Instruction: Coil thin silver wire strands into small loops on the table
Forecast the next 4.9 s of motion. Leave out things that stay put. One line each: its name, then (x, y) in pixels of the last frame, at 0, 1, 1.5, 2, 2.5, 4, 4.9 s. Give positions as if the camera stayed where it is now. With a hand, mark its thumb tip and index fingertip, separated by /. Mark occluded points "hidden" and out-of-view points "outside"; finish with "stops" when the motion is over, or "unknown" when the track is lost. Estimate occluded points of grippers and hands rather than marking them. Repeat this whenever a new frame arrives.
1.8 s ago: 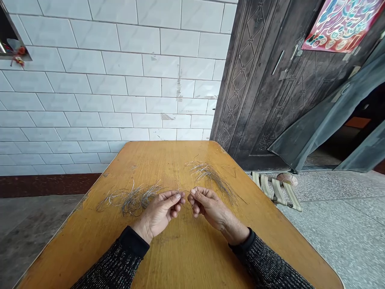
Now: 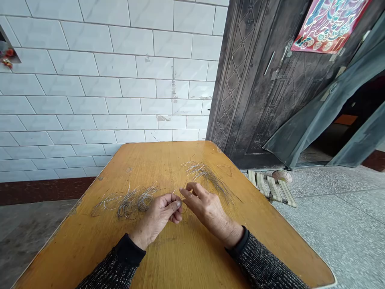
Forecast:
left hand: (184, 200)/(182, 209) (182, 200)/(183, 206) (181, 201)/(182, 205) (182, 202)/(182, 203) (181, 201)/(181, 206) (183, 207)/(180, 209) (178, 199)/(179, 202)
right hand: (188, 199)/(181, 193) (189, 195)/(187, 193) (188, 199)/(184, 193) (191, 197)/(187, 190) (188, 199)/(186, 193) (188, 201)/(187, 194) (188, 194)/(192, 204)

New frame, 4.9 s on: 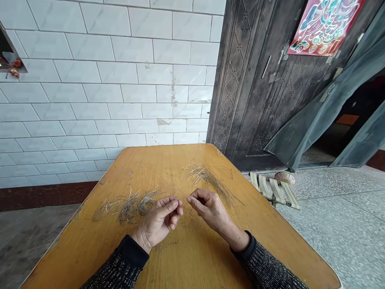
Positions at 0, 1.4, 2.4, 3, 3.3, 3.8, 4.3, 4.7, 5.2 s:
left hand: (179, 202)/(180, 205) (182, 204)/(182, 206) (179, 201)/(178, 202) (176, 198)/(175, 201) (176, 198)/(178, 199) (177, 200)/(176, 203) (175, 197)/(170, 205) (177, 200)/(173, 207) (176, 200)/(178, 197)
right hand: (189, 197)/(193, 207) (191, 197)/(190, 187) (192, 193)/(189, 201) (190, 197)/(185, 204) (191, 198)/(188, 205) (189, 203)/(186, 210) (187, 204)/(185, 212) (185, 207)/(185, 216) (188, 198)/(185, 205)

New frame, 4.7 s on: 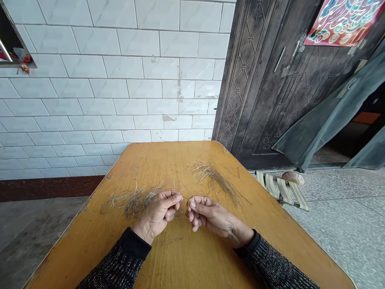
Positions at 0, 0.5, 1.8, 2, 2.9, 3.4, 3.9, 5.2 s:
left hand: (183, 197)/(179, 203) (182, 197)/(184, 193) (182, 194)/(181, 192) (182, 195)/(182, 193) (179, 196)/(180, 195) (179, 202)/(180, 200) (172, 202)/(174, 203) (178, 202)/(180, 207)
right hand: (191, 204)/(191, 212) (194, 195)/(191, 201) (191, 203)/(191, 204) (190, 204)/(191, 207) (187, 200)/(193, 209) (187, 204)/(192, 211) (184, 204)/(186, 210) (224, 178)/(224, 179)

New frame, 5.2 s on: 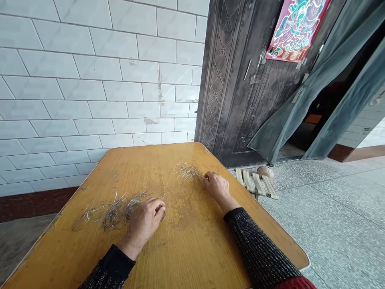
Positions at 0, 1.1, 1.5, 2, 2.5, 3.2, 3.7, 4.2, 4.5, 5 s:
small silver wire coil: (162, 212) (162, 212) (162, 213) hidden hidden (161, 214) (158, 214) (165, 203) (161, 212) (164, 207)
thin silver wire strand: hidden (207, 178) (207, 176) (205, 166) (210, 157) (212, 143) (180, 168) (174, 190) (174, 186) (176, 189)
left hand: (161, 208)/(164, 212) (161, 208)/(164, 212) (161, 208)/(165, 212) (163, 210)/(166, 215) (163, 209)/(165, 214) (162, 202)/(166, 204) (167, 185)/(170, 187) (173, 196)/(179, 194) (164, 189)/(162, 182) (169, 192)/(169, 189)
right hand: (205, 178)/(205, 179) (208, 178)/(208, 180) (210, 177)/(207, 176) (211, 172)/(205, 174) (216, 163)/(209, 162) (220, 149)/(209, 147) (192, 179)/(182, 178) (177, 190)/(172, 190) (185, 183)/(181, 182) (186, 184)/(184, 183)

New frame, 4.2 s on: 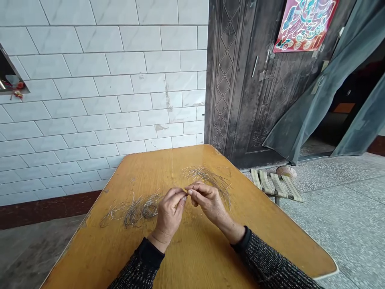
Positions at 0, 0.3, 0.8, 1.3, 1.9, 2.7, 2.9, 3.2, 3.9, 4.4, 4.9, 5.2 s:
small silver wire coil: (178, 204) (175, 212) (177, 208) (179, 207) (181, 208) (184, 208) (184, 208) (185, 209) (181, 211) (182, 213) (176, 212) (178, 213)
left hand: (185, 197)/(190, 195) (177, 191)/(175, 185) (182, 193)/(182, 190) (179, 196)/(183, 190) (179, 200)/(185, 189) (181, 203)/(188, 204) (183, 204)/(189, 206) (184, 205)/(190, 209) (187, 199)/(190, 205) (188, 202)/(189, 209) (181, 196)/(183, 199) (183, 198)/(183, 202)
right hand: (189, 191)/(184, 192) (196, 184)/(192, 183) (196, 185)/(195, 185) (189, 196)/(185, 194) (196, 198)/(187, 195) (193, 197)/(188, 198) (194, 196)/(189, 197) (193, 196)/(189, 197) (193, 197)/(188, 196) (190, 196)/(186, 194) (189, 195)/(190, 202) (190, 195)/(192, 200)

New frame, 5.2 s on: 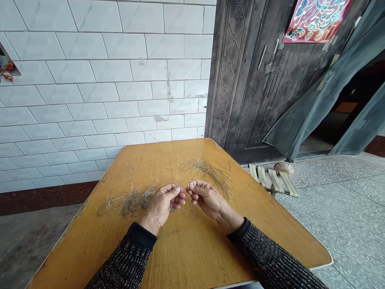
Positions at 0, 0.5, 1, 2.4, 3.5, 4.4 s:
small silver wire coil: (176, 203) (177, 199) (180, 203) (182, 201) (186, 198) (182, 198)
left hand: (182, 189)/(182, 192) (182, 190)/(182, 187) (187, 196)/(185, 196) (187, 196)/(183, 196) (187, 191)/(186, 195) (185, 193)/(183, 193)

